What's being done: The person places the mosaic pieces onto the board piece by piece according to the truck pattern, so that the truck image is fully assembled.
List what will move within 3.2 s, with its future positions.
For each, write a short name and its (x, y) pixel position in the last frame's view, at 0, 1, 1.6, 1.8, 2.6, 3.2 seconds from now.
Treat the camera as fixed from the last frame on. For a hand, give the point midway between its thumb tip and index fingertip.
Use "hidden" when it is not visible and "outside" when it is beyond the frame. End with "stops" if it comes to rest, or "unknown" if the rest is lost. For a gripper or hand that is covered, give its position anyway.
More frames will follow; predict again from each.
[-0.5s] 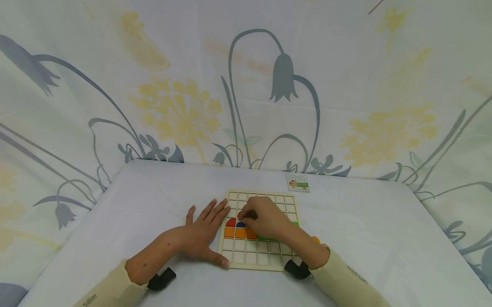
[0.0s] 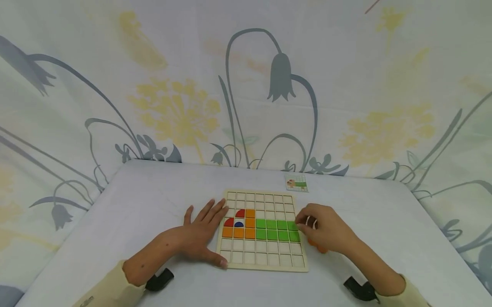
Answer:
orange round mosaic piece: (312, 242) (288, 243) (285, 247) (285, 247) hidden hidden
orange round mosaic piece: (322, 250) hidden hidden (323, 249) (264, 241) hidden
right hand: (296, 225) (290, 241) (303, 243) (317, 246) (264, 239) unknown

